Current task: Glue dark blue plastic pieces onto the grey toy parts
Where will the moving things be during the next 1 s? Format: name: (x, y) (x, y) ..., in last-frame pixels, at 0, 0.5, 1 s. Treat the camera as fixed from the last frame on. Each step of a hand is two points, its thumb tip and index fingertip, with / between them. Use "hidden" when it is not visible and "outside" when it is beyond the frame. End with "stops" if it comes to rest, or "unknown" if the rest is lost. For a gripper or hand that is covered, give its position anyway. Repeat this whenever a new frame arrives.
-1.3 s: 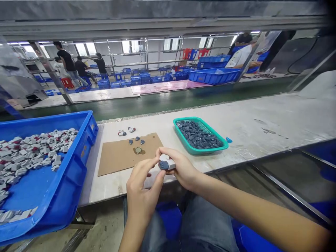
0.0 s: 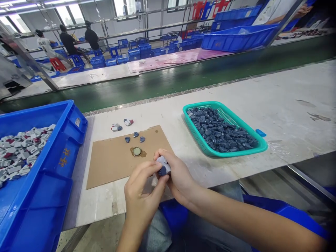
grey toy part with dark blue piece: (163, 167) (162, 160) (159, 160)
left hand: (164, 176)/(162, 166) (136, 167)/(141, 161) (137, 158)/(144, 153)
right hand: (158, 154)/(159, 161) (157, 144)/(157, 156) (152, 146)/(154, 156)

